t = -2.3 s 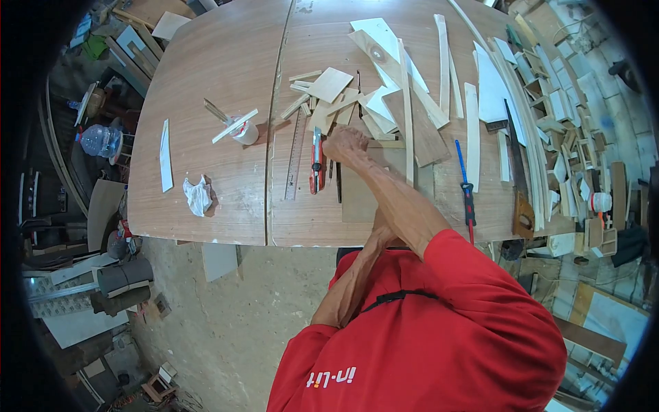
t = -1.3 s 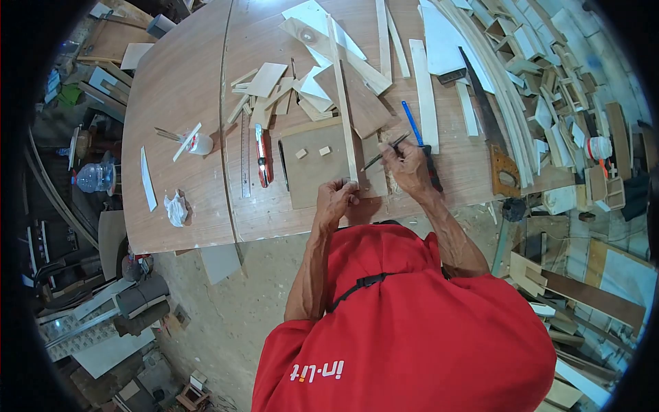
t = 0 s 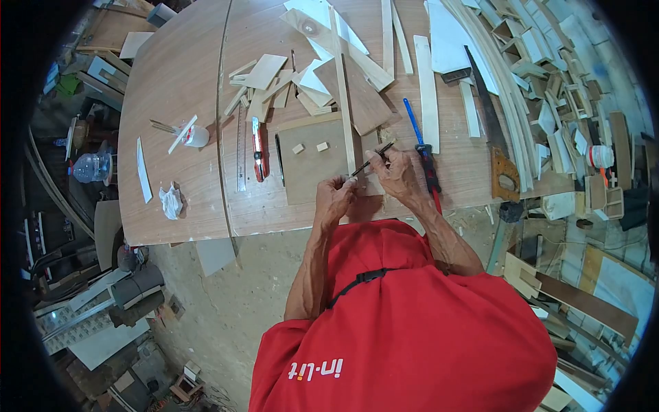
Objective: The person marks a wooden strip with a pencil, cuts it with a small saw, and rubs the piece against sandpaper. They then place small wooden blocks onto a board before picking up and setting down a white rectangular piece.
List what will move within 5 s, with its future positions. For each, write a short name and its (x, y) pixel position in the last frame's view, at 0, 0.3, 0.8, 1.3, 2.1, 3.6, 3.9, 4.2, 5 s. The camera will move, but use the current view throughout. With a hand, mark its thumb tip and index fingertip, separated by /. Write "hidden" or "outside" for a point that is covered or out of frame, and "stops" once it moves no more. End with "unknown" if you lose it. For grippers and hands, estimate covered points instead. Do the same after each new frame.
dark pencil: (372, 160) (382, 156) (374, 160) (385, 159) (378, 160) (382, 154) (340, 161) (331, 148) (276, 162)
small wooden block: hidden hidden hidden hidden hidden (373, 164) (349, 160) (320, 156) (317, 154)
left hand: (353, 182)/(356, 187) (354, 182)/(357, 187) (353, 181)/(355, 188) (353, 182)/(356, 188) (354, 182)/(356, 187) (351, 179)/(353, 189) (337, 185)/(333, 185) (303, 168)/(291, 157) (281, 173)/(280, 174)
right hand: (369, 153)/(372, 160) (380, 149)/(382, 157) (373, 154)/(376, 161) (383, 154)/(384, 164) (376, 153)/(376, 161) (375, 172)/(383, 168) (339, 166)/(343, 159) (331, 154)/(332, 143) (272, 156)/(269, 161)

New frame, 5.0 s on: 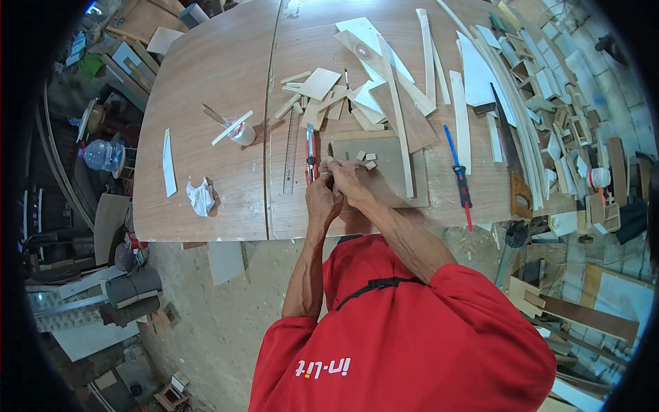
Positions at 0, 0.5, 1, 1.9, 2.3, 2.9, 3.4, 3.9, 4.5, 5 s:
long thin wooden strip: (398, 113) (396, 101) (335, 126) (360, 191) (356, 201) (349, 199) (343, 196) stops
small saw with blue blade: (459, 172) (459, 172) (459, 172) (456, 169) (460, 180) (447, 218) (436, 228) stops
left hand: (339, 178)/(335, 179) (328, 184)/(321, 186) (345, 181)/(344, 175) (420, 206)/(424, 194) (424, 198)/(423, 191) (420, 198)/(423, 192) (415, 201)/(420, 190) (412, 200)/(421, 187) (420, 192)/(418, 186) (421, 191)/(417, 186)
right hand: (328, 162)/(323, 167) (398, 170)/(412, 155) (415, 189)/(416, 180) (462, 206)/(475, 194) (471, 212)/(472, 209) (449, 247)/(445, 242) (436, 260)/(444, 243) (432, 261)/(447, 237) (431, 264)/(444, 237) (431, 265)/(442, 239)

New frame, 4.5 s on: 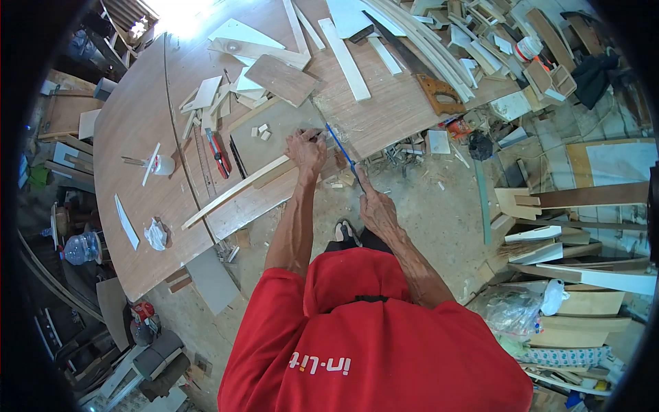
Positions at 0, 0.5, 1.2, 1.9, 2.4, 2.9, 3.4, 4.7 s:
small saw with blue blade: (353, 167) (351, 166) (345, 162) (345, 153) (349, 159) (342, 149) (349, 160) (340, 145)
right hand: (364, 200)/(362, 166) (364, 200)/(359, 168) (357, 201)/(354, 167) (355, 192)/(349, 155) (360, 198)/(356, 158) (353, 191)/(347, 151) (358, 197)/(354, 159) (354, 190)/(349, 155)

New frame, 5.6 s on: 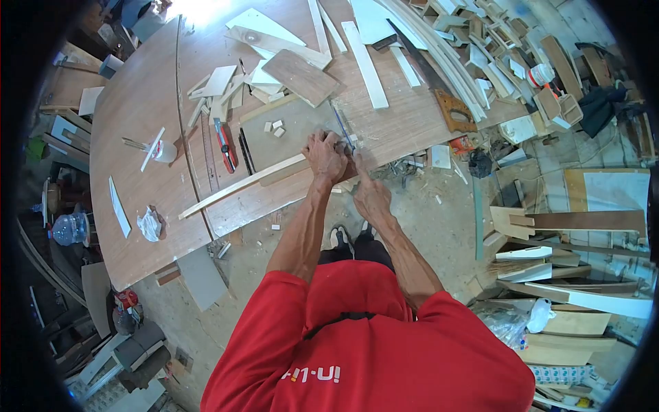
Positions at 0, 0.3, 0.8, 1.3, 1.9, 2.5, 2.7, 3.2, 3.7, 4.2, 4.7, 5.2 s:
small saw with blue blade: (353, 151) (354, 152) (362, 171) (355, 155) (355, 154) (359, 164) (363, 171) (357, 159) (363, 174) (359, 159) (358, 157) (362, 172)
right hand: (364, 194)/(363, 157) (365, 195)/(364, 157) (367, 204)/(369, 168) (363, 193)/(363, 155) (362, 196)/(363, 157) (363, 203)/(364, 167) (371, 213)/(371, 175) (367, 204)/(367, 166) (370, 212)/(369, 175) (366, 202)/(364, 164) (369, 205)/(367, 168) (367, 209)/(369, 172)

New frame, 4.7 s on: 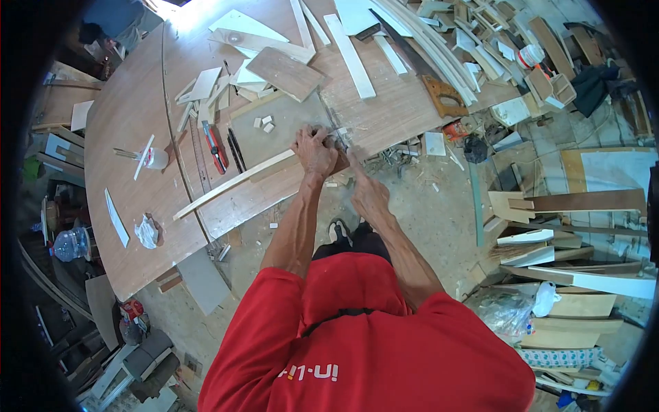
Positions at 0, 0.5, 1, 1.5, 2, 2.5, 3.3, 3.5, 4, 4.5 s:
small saw with blue blade: (347, 148) (352, 163) (345, 148) (349, 156) (349, 156) (347, 151) (353, 162) (344, 146) (353, 162) (348, 151)

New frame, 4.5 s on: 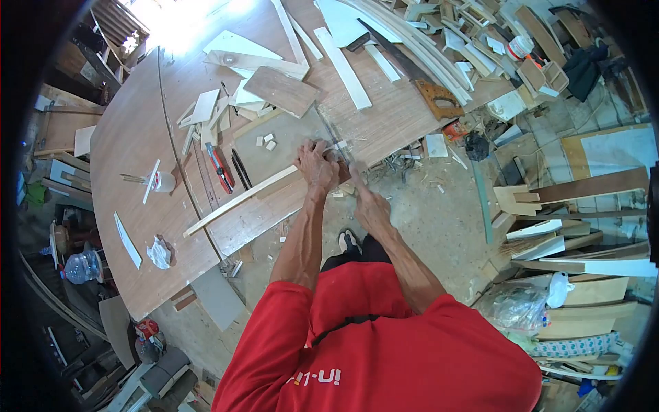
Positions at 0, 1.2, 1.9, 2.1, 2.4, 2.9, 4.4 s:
small saw with blue blade: (349, 163) (354, 171) (355, 173) (345, 156) (346, 157) (360, 169) (356, 101)
right hand: (361, 202)/(356, 167) (364, 211)/(361, 174) (362, 213)/(362, 177) (353, 197)/(351, 163) (353, 194)/(353, 158) (369, 203)/(369, 172) (341, 115)/(337, 114)

